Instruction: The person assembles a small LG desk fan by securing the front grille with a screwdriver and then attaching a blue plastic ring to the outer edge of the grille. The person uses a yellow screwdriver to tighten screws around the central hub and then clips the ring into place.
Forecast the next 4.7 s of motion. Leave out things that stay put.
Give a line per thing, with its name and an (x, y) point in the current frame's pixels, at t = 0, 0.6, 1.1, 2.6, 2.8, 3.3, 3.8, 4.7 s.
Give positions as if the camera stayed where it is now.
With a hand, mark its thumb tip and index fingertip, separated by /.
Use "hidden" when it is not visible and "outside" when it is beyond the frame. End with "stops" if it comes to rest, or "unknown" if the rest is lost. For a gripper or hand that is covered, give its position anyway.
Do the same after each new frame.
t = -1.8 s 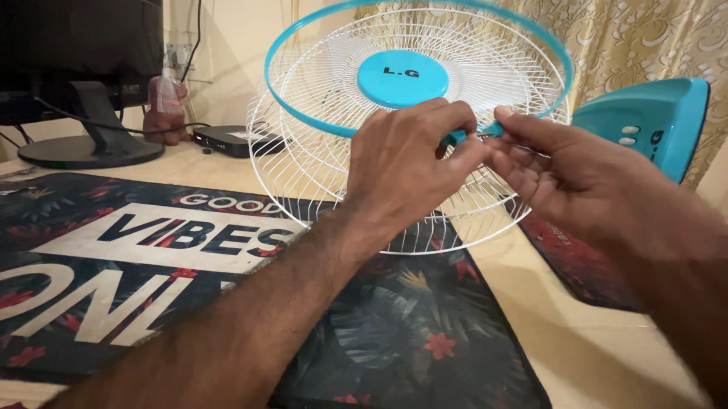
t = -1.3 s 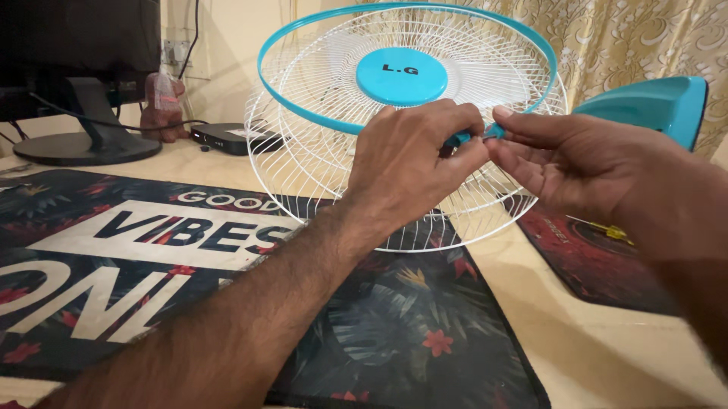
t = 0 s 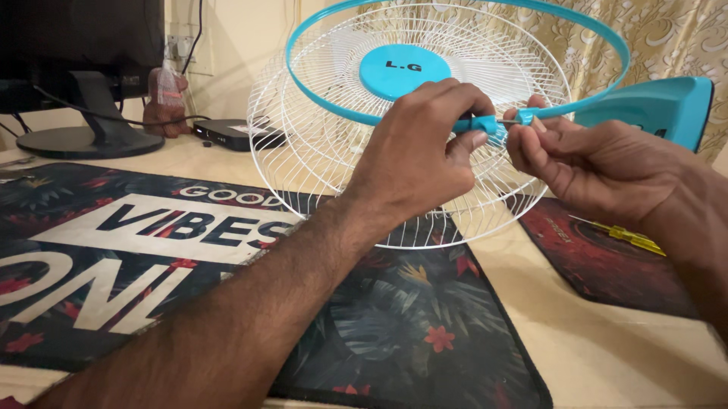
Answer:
blue plastic ring: (482, 124) (483, 122) (484, 124) (488, 116) (492, 102) (485, 111) (489, 108) (488, 93)
left hand: (479, 137)/(482, 116) (481, 137)/(483, 115) (480, 137)/(486, 118) (479, 115)/(485, 119) (479, 105)/(492, 111) (484, 98)/(502, 89) (480, 108)/(502, 91) (487, 70)/(494, 86)
right hand: (542, 125)/(523, 119) (543, 126)/(530, 125) (535, 128)/(522, 113) (514, 122)/(513, 82) (522, 137)/(523, 73) (612, 123)/(614, 85) (548, 244)/(547, 235) (529, 94)/(523, 103)

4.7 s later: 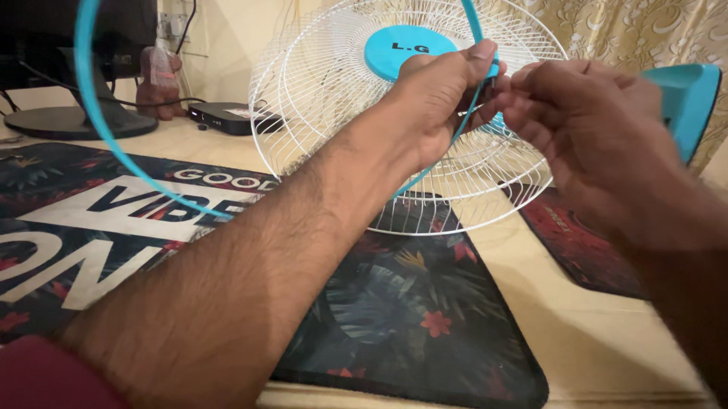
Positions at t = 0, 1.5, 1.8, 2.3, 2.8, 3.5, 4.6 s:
left hand: (492, 44)/(499, 62) (492, 52)/(485, 83) (495, 52)/(487, 85) (496, 54)/(491, 85) (500, 52)/(493, 82) stops
right hand: (536, 67)/(529, 77) (507, 104)/(506, 95) (502, 103)/(501, 94) (506, 92)/(508, 94) (506, 84)/(503, 104) (505, 93)/(494, 106) (507, 94)/(490, 113)

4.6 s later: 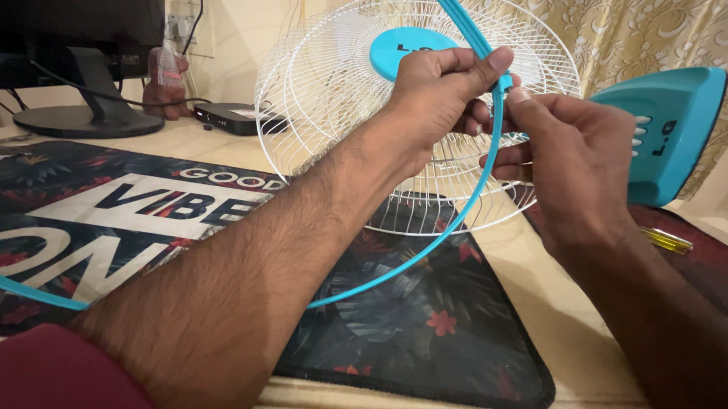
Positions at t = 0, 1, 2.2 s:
right hand: (516, 97)/(499, 115) (518, 94)/(498, 125) (542, 104)/(518, 115)

